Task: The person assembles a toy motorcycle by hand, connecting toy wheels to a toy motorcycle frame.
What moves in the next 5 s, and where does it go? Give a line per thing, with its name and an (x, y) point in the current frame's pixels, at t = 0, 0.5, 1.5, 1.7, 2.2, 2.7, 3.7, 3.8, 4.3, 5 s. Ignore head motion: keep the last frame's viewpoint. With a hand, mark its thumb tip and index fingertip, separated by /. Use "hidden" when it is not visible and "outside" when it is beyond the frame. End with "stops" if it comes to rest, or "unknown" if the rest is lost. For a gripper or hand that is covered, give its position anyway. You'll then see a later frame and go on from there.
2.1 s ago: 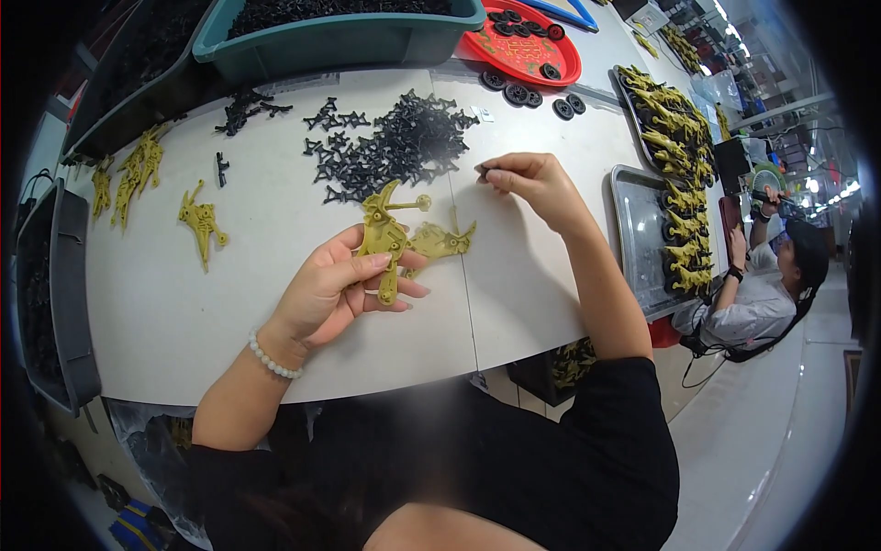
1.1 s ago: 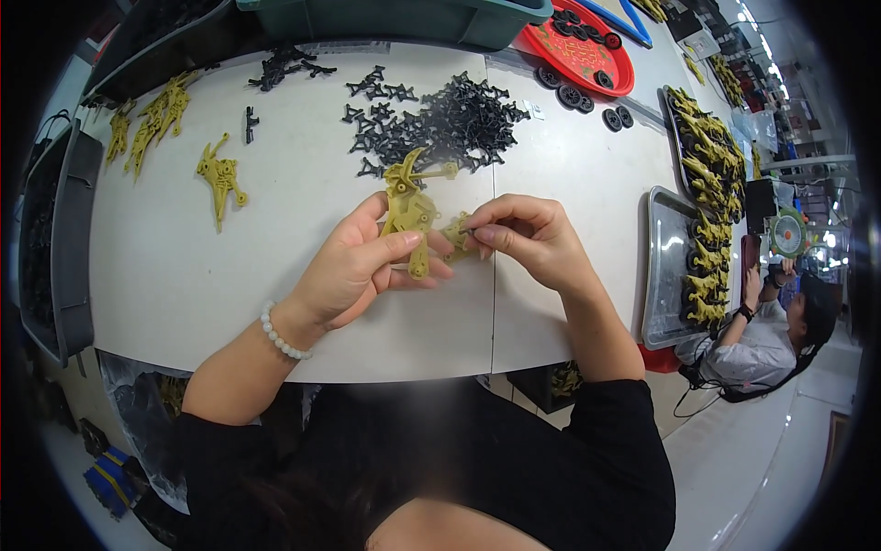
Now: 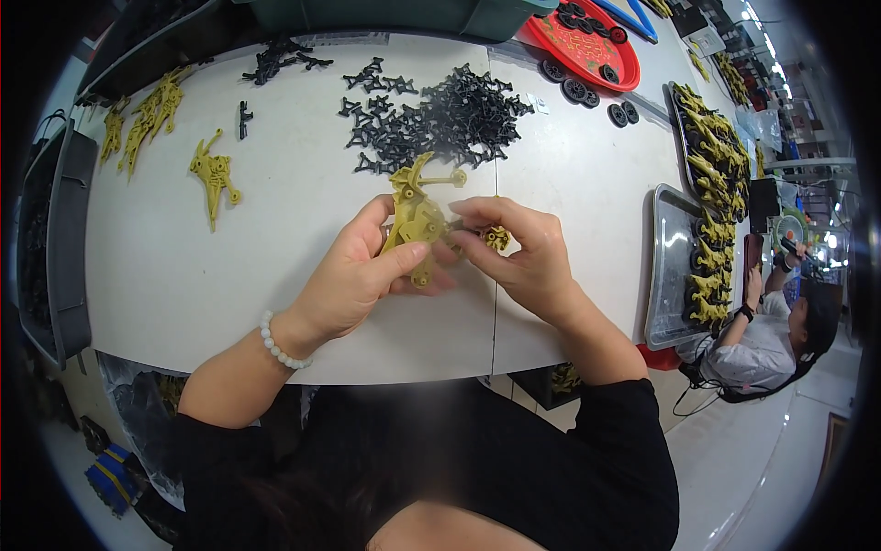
yellow motorcycle frame half: (416, 218) (419, 222) (407, 209) (401, 207) (409, 210) (427, 234) (421, 231) (416, 226) (412, 210) (410, 220)
small black kickstand: (453, 226) (449, 230) (436, 220) (440, 221) (443, 222) hidden hidden hidden hidden hidden
black spoked toy wheel: (618, 116) (618, 116) (618, 116) (618, 116) (604, 128) (470, 214) (474, 206) (467, 199) (453, 185) (453, 182)
black spoked toy wheel: (630, 112) (630, 112) (630, 112) (630, 112) (630, 112) (630, 112) (630, 112) (596, 123) (421, 284) (411, 277)
left hand: (421, 243)/(429, 206) (427, 243)/(433, 210) (407, 218)/(422, 206) (403, 217)/(417, 198) (404, 221)/(425, 199) (421, 240)/(440, 225) (418, 236)/(438, 228) (408, 223)/(435, 223) (397, 206)/(429, 202) (394, 203)/(429, 208)
right hand: (461, 236)/(459, 218) (463, 237)/(454, 219) (465, 235)/(450, 206) (586, 135)/(592, 118) (598, 132)/(603, 114) (480, 231)/(471, 189) (593, 119)/(613, 98) (593, 126)/(608, 110) (446, 302)/(417, 260) (450, 294)/(429, 249)

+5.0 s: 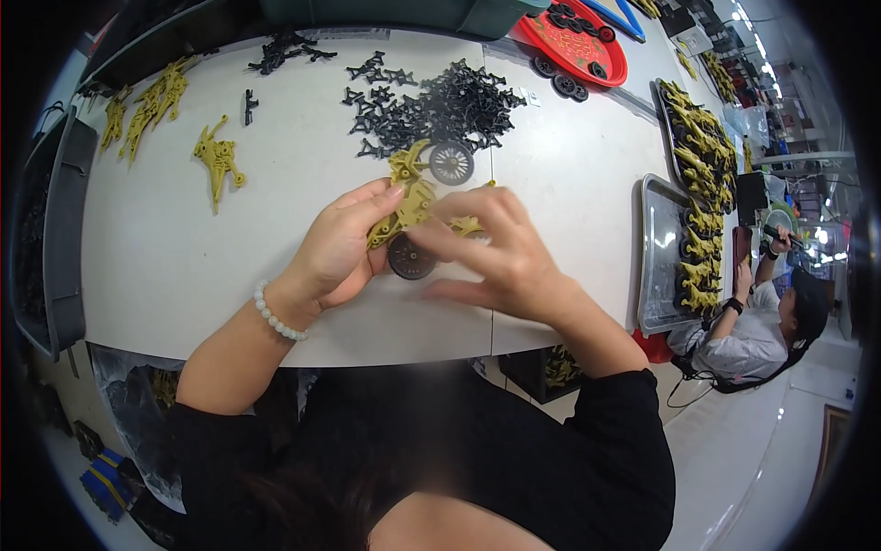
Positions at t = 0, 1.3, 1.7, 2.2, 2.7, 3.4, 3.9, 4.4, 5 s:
yellow motorcycle frame half: (409, 201) (418, 205) (431, 219) (433, 219) (429, 213) (436, 218) (437, 242) (440, 260) (435, 259)
yellow motorcycle frame half: (467, 225) (439, 222) (443, 226) (445, 225) (443, 221) (449, 227) (446, 254) (450, 271) (445, 268)
black spoked toy wheel: (452, 163) (455, 174) (461, 187) (467, 201) (466, 198) (468, 207) (486, 241) (481, 266) (476, 263)
black spoked toy wheel: (412, 255) (403, 263) (409, 270) (410, 272) (405, 270) (406, 281) (406, 288) (395, 299) (391, 299)
black toy handlebar: hidden hidden hidden (312, 55) (312, 55) (438, 134) (521, 202) (441, 226) (433, 233)
left hand: (394, 185)/(427, 191) (391, 158)/(449, 205) (435, 215)/(455, 212) (441, 233)/(457, 215) (440, 231)/(452, 215) (437, 230)/(456, 226) (440, 253)/(452, 256) (441, 276)/(454, 283) (441, 272)/(444, 286)
right hand: (447, 274)/(429, 226) (472, 196)/(459, 197) (462, 201)/(450, 177) (473, 209)/(463, 179) (465, 103)/(466, 95) (386, 78)/(376, 67) (530, 221)/(513, 209) (463, 229)/(453, 219) (446, 235)/(441, 227)

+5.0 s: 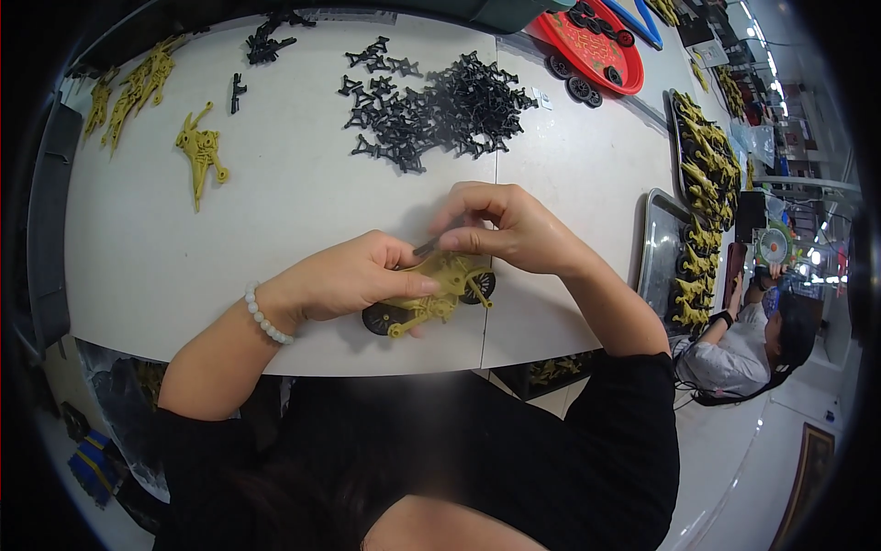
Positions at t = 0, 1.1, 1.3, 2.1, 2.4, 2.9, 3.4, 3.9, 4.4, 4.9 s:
yellow motorcycle frame half: (431, 269) (426, 239) (429, 246) (433, 234) (433, 234) (440, 243) (446, 240) (444, 223) (428, 209) (411, 199)
yellow motorcycle frame half: (440, 278) (439, 250) (441, 257) (444, 240) (442, 240) (445, 254) (450, 250) (449, 234) (436, 218) (419, 207)
small black kickstand: hidden hidden hidden (457, 278) (457, 275) (460, 288) (462, 283) (464, 272) (466, 260) (453, 235)
black spoked toy wheel: (478, 285) (480, 242) (482, 238) (481, 239) (487, 234) (495, 240) (502, 245) (499, 227) (499, 215) (474, 189)
black spoked toy wheel: (384, 315) (392, 294) (395, 295) (400, 295) (400, 290) (401, 302) (406, 293) (410, 284) (415, 274) (422, 255)
black toy handlebar: (432, 244) (424, 200) (429, 197) (429, 199) (432, 199) (441, 213) (444, 222) (436, 208) (408, 197) (378, 175)
left hand: (437, 285)/(439, 297) (437, 251)/(445, 269) (434, 225)/(453, 260) (443, 232)/(454, 266) (445, 254)/(452, 268) (447, 276)/(455, 275) (439, 268)/(443, 272) (441, 262)/(445, 252) (429, 245)/(439, 229) (409, 231)/(423, 203)
right hand: (445, 245)/(440, 234) (485, 274)/(503, 253) (487, 261)/(499, 256) (484, 236)/(497, 235) (480, 238)/(496, 210) (451, 247)/(458, 228) (448, 258)/(464, 231) (457, 245)/(457, 225) (469, 225)/(454, 206) (438, 247)/(445, 214)

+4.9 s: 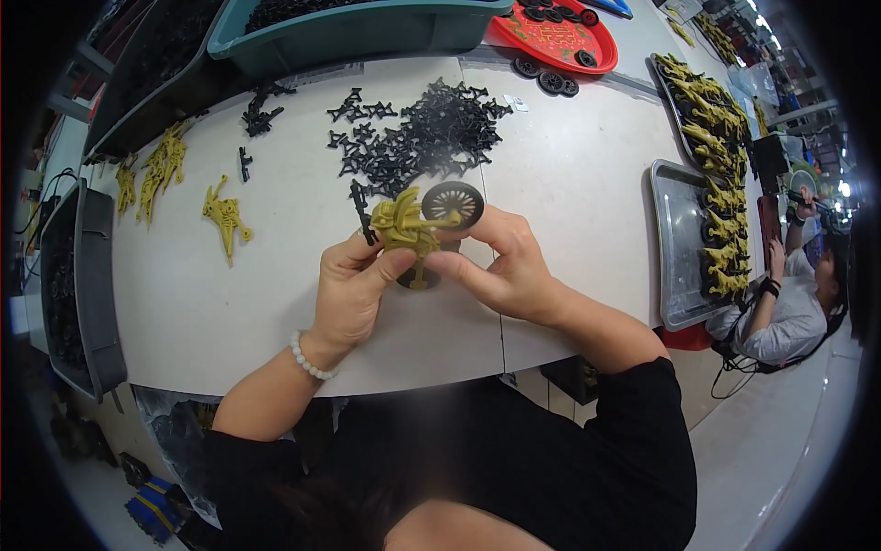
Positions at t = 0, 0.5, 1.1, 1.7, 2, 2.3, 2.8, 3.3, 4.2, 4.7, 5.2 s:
yellow motorcycle frame half: (399, 226) (382, 215) (393, 230) (398, 242) (390, 228) (393, 237) (382, 235) (394, 264) (398, 252) (393, 241) (397, 244)
yellow motorcycle frame half: (407, 231) (391, 220) (400, 235) (401, 254) (396, 237) (400, 242) (388, 244) (398, 276) (403, 264) (402, 247) (406, 249)
small black kickstand: (443, 250) (424, 229) (430, 240) (458, 263) (451, 245) (442, 240) (448, 242) (459, 265) (459, 261) (439, 236) (439, 236)
black spoked toy wheel: (453, 205) (420, 177) (425, 186) (445, 227) (428, 191) (424, 187) (414, 198) (435, 243) (445, 233) (415, 186) (413, 187)
black spoked toy wheel: (418, 273) (409, 276) (419, 293) (426, 290) (429, 288) (431, 299) (434, 280) hidden hidden (436, 292) (437, 289)
black toy handlebar: (363, 212) (351, 197) (362, 213) (348, 248) (351, 223) (359, 223) (345, 241) (340, 278) (354, 268) (347, 231) (349, 233)
left hand: (404, 254)/(413, 228) (375, 228)/(393, 219) (388, 235)/(403, 230) (413, 279)/(406, 240) (398, 251)/(409, 230) (392, 239)/(405, 233) (405, 264)/(406, 236) (427, 291)/(411, 258) (414, 282)/(405, 258) (387, 241)/(404, 228) (390, 238)/(404, 231)
right hand: (428, 263)/(431, 233) (433, 263)/(430, 226) (445, 243)/(435, 232) (431, 275)/(437, 253) (433, 262)/(436, 237) (442, 247)/(437, 230) (435, 263)/(431, 236) (435, 282)/(435, 252) (433, 279)/(438, 257) (437, 266)/(424, 224) (441, 237)/(426, 227)

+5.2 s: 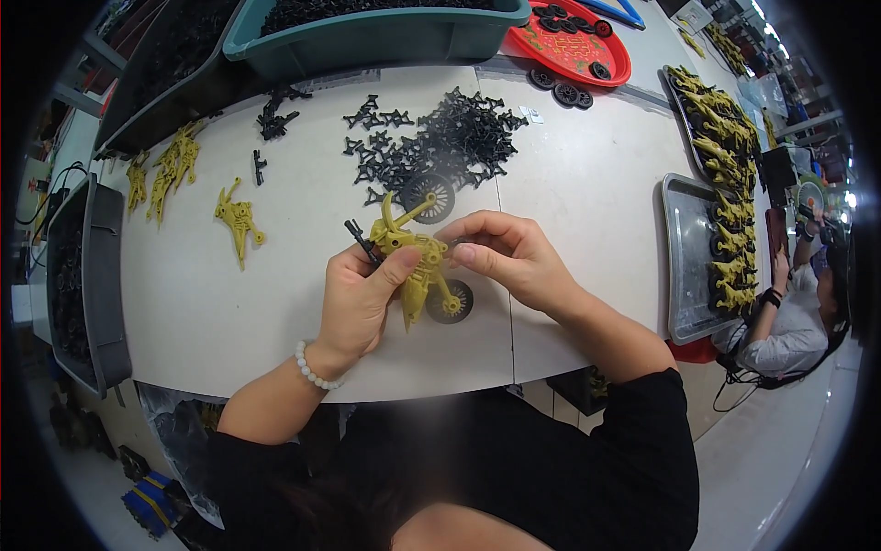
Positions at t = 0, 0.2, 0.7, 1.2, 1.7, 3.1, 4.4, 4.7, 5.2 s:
yellow motorcycle frame half: (412, 255) (417, 255) (421, 264) (406, 246) (411, 266) (425, 250) (739, 234) (715, 203) (713, 203)
yellow motorcycle frame half: (420, 260) (424, 260) (411, 266) (409, 258) (413, 278) (429, 260) (739, 242) (717, 209) (713, 209)
small black kickstand: (453, 248) (450, 248) (447, 252) (467, 263) (476, 273) (453, 221) hidden hidden hidden
black spoked toy wheel: (428, 198) (432, 207) (449, 213) (441, 226) (457, 254) (421, 207) (706, 230) (683, 206) (686, 210)
black spoked toy wheel: (450, 300) (454, 308) (411, 316) hidden hidden (481, 268) hidden hidden hidden
black toy handlebar: (363, 242) (372, 243) (366, 246) (359, 250) (359, 272) (358, 247) hidden hidden hidden
left hand: (405, 249)/(418, 242) (404, 243)/(424, 240) (388, 231)/(431, 262) (420, 281)/(422, 246) (428, 298)/(415, 266) (385, 243)/(397, 229) (425, 269)/(429, 261) (430, 271)/(431, 262) (439, 285)/(438, 275)
right hand: (456, 249)/(440, 239) (454, 249)/(442, 246) (452, 266)/(445, 251) (440, 291)/(442, 249) (442, 299)/(448, 265) (449, 293)/(446, 244) (735, 232)/(751, 237) (710, 200)/(728, 208) (707, 202)/(728, 217)

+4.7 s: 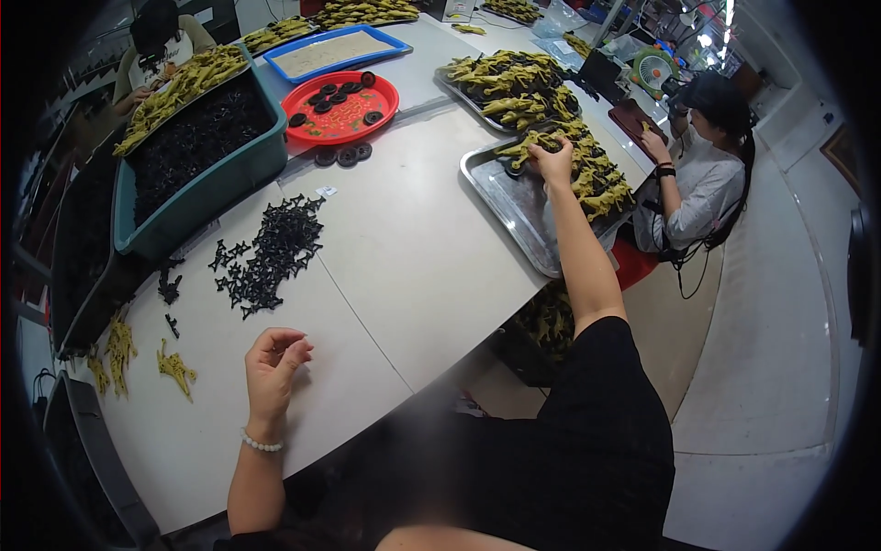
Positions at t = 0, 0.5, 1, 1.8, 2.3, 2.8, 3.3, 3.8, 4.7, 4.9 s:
yellow motorcycle frame half: (96, 369) (96, 369) (96, 369) (96, 369) (96, 359) (170, 369) (308, 344) (263, 327) (291, 321) (294, 321)
yellow motorcycle frame half: hidden hidden (95, 377) (95, 377) (98, 361) (173, 368) (313, 339) (329, 360) (246, 376) (246, 376)
left hand: (301, 342)/(300, 336) (312, 349)/(309, 342) (306, 332)/(300, 329) (127, 490)/(126, 483) (107, 358)/(93, 364) (180, 374)/(158, 349) (330, 345)/(315, 330) (263, 297)/(262, 299) (288, 322)/(304, 314) (288, 323)/(304, 310)
right hand: (531, 145)/(555, 138) (529, 148)/(559, 145) (383, 228)/(367, 195) (325, 323)/(310, 319) (321, 326)/(307, 322) (300, 339)/(276, 312) (334, 344)/(333, 334) (351, 343)/(350, 336) (339, 201)/(337, 191) (329, 201)/(331, 190)

